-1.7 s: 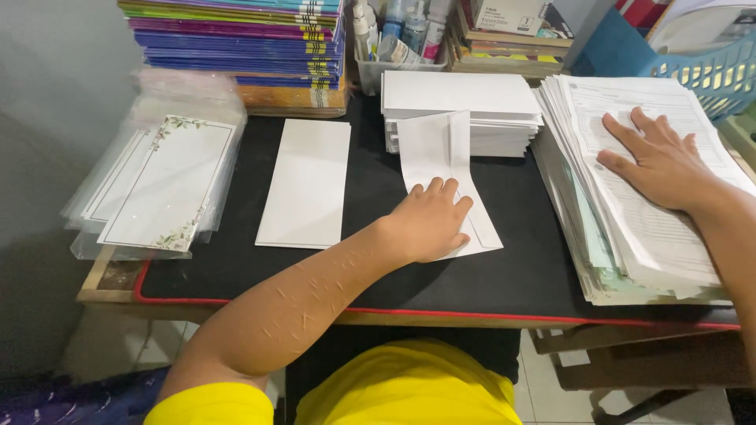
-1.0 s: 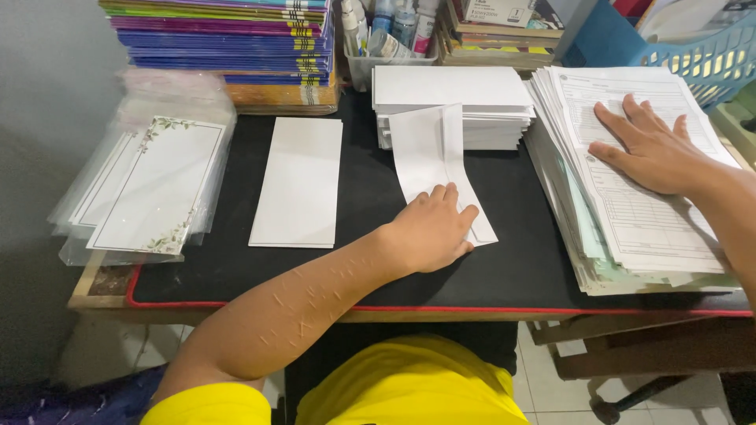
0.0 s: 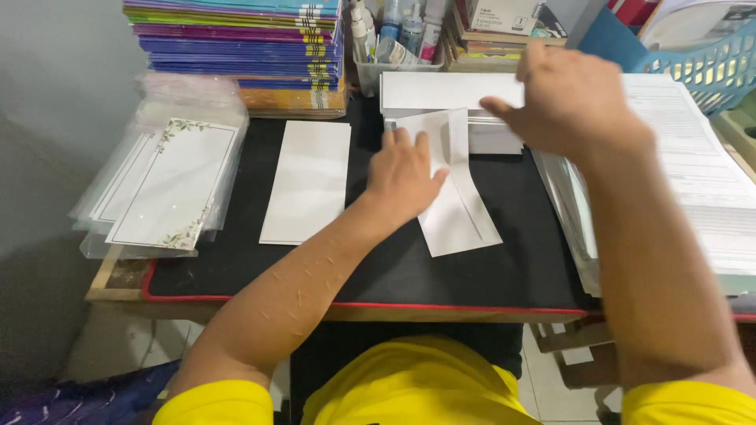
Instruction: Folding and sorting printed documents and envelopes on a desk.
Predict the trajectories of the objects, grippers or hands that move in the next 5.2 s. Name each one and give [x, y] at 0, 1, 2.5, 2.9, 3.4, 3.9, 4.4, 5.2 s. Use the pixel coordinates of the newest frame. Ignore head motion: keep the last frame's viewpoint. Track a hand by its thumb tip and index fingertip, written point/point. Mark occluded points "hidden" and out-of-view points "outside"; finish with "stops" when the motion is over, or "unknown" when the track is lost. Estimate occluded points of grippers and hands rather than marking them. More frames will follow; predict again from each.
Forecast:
white envelope with patterned flap: [443, 182] [430, 166] [427, 126] [438, 123] [456, 107] [459, 111] [454, 103] [424, 113]
left hand: [448, 171]/[422, 144] [390, 106]/[382, 100] [385, 88]/[349, 54] [454, 158]/[411, 122] [442, 139]/[417, 110] [445, 144]/[429, 123] [423, 111]/[407, 106] [404, 93]/[395, 76]
right hand: [483, 105]/[537, 75] [447, 135]/[477, 110] [466, 99]/[453, 101] [454, 111]/[454, 89] [452, 112]/[457, 96] [462, 107]/[470, 93] [470, 100]/[474, 75] [474, 97]/[473, 91]

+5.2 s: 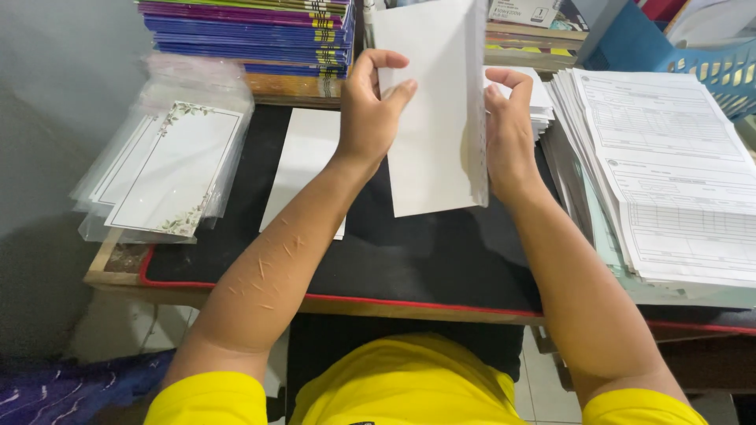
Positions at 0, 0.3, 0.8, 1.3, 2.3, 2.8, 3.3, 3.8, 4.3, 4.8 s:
white envelope with patterned flap: [432, 106] [425, 124] [366, 90] [325, 140] [310, 172] [314, 174] [311, 178] [312, 174] [318, 172] [318, 172]
white envelope with patterned flap: [529, 85] [529, 85] [529, 85] [529, 85] [529, 85] [529, 85] [529, 85] [529, 85] [529, 85] [484, 82]
left hand: [412, 84]/[404, 66] [420, 78]/[400, 66] [355, 58]/[342, 70] [301, 114]/[305, 122] [282, 167]/[242, 146] [293, 149]/[258, 124] [293, 94]/[286, 90] [327, 115]/[316, 113] [414, 115]/[419, 81] [423, 91]/[435, 80]
right hand: [485, 91]/[484, 84] [451, 111]/[467, 110] [370, 204]/[367, 151] [342, 223]/[340, 199] [328, 259]/[326, 204] [332, 245]/[331, 202] [329, 242]/[338, 208] [327, 238]/[345, 211] [324, 241]/[341, 202] [400, 151]/[430, 146]

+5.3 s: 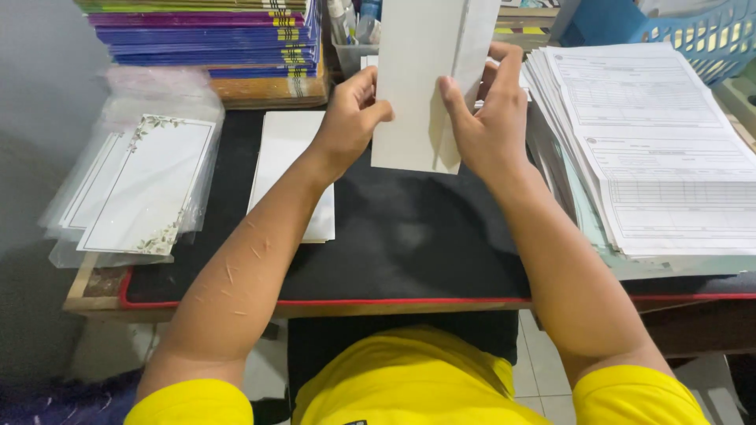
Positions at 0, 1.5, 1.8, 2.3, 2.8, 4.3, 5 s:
white envelope with patterned flap: [430, 73] [395, 100] [400, 114] [414, 108] [422, 129] [411, 204] [411, 204]
creased white paper with brown stains: hidden hidden hidden hidden hidden [411, 112] [427, 89]
left hand: [392, 103]/[397, 85] [387, 85]/[385, 65] [375, 64]/[380, 54] [362, 53]/[361, 63] [361, 122]/[369, 122] [414, 99]/[428, 93] [396, 104]/[424, 99]
right hand: [444, 74]/[481, 57] [428, 93]/[434, 111] [418, 110]/[428, 124] [439, 83]/[453, 101] [446, 91]/[459, 106] [420, 98]/[418, 92] [435, 88]/[430, 100]

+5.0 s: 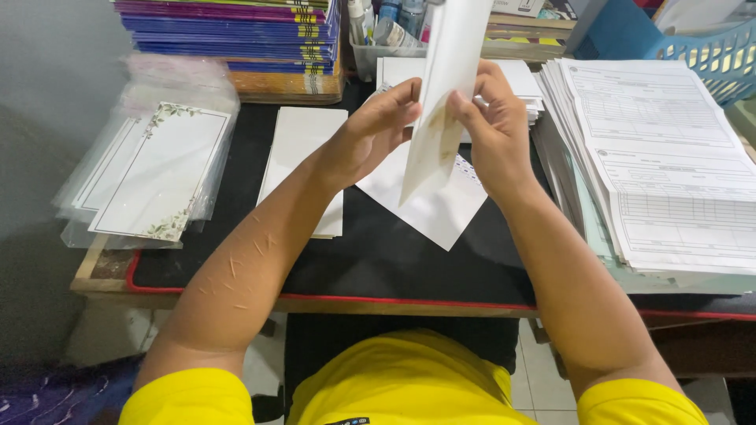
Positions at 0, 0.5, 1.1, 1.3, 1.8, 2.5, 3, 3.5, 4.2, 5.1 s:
creased white paper with brown stains: [446, 94] [437, 94] [431, 79] [414, 77] [398, 56] [479, 123] [497, 132] [512, 183] [395, 83] [482, 102]
left hand: [417, 106]/[443, 103] [392, 74]/[393, 62] [352, 41]/[325, 26] [325, 34]/[301, 8] [280, 59]/[243, 30] [240, 60]/[285, 68] [403, 137]/[387, 77] [400, 189]/[433, 144] [279, 56]/[250, 25] [401, 116]/[402, 74]
right hand: [454, 94]/[448, 106] [480, 80]/[474, 85] [529, 61]/[523, 73] [521, 69]/[521, 71] [515, 74]/[500, 77] [649, 82]/[563, 63] [597, 81]/[573, 69] [612, 85]/[630, 64] [504, 102]/[506, 74] [575, 49]/[577, 55]

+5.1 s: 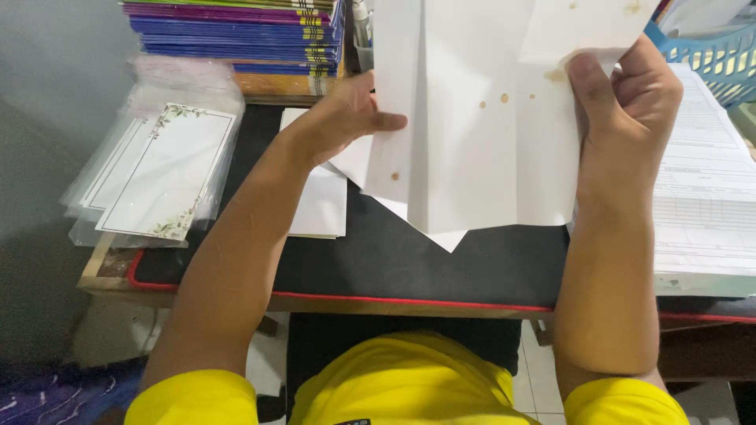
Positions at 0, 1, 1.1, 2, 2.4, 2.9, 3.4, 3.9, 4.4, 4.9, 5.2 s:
white envelope with patterned flap: [399, 205] [399, 205] [399, 205] [399, 205] [399, 205] [399, 205] [399, 205] [416, 158] [415, 141] [363, 115] [373, 118]
creased white paper with brown stains: [484, 104] [677, 149] [687, 152] [676, 160] [676, 159] [662, 149] [641, 133] stops
left hand: [404, 117]/[406, 76] [368, 81]/[367, 96] [367, 85]/[364, 98] [368, 114]/[352, 95] [366, 122]/[353, 98] [361, 125]/[352, 105] [364, 124]/[355, 108] [379, 108]/[365, 113] [362, 115]/[394, 63] [357, 65]/[344, 46] [357, 78]/[350, 62]

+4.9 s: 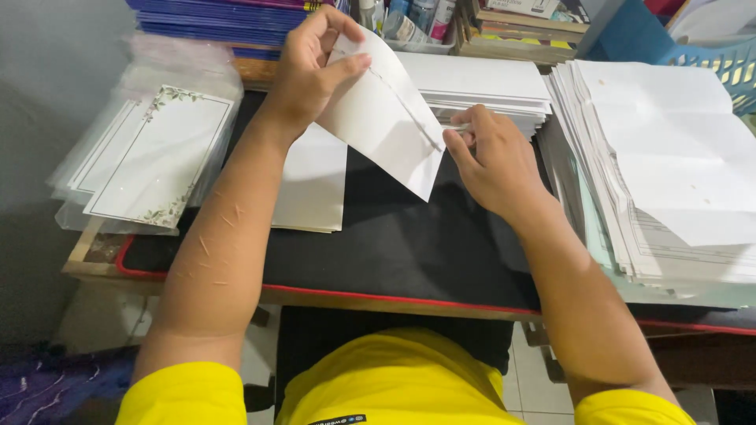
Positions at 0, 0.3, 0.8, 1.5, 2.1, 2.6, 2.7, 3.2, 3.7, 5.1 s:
white envelope with patterned flap: [380, 116] [382, 117] [349, 98] [319, 160] [308, 168] [302, 162] [302, 163] [302, 161] [308, 164] [308, 164]
left hand: [368, 59]/[356, 38] [368, 73]/[361, 55] [291, 32]/[302, 27] [289, 99]/[297, 72] [277, 105]/[265, 99] [281, 101]/[266, 106] [282, 100]/[268, 111] [292, 106]/[268, 137] [291, 89]/[261, 86] [372, 93]/[355, 81]
right hand: [450, 132]/[457, 128] [432, 143]/[446, 128] [387, 191]/[384, 193] [338, 241]/[343, 205] [335, 252]/[335, 198] [326, 232]/[333, 190] [325, 233]/[335, 191] [322, 230]/[329, 182] [405, 134]/[408, 105] [485, 105]/[465, 92]

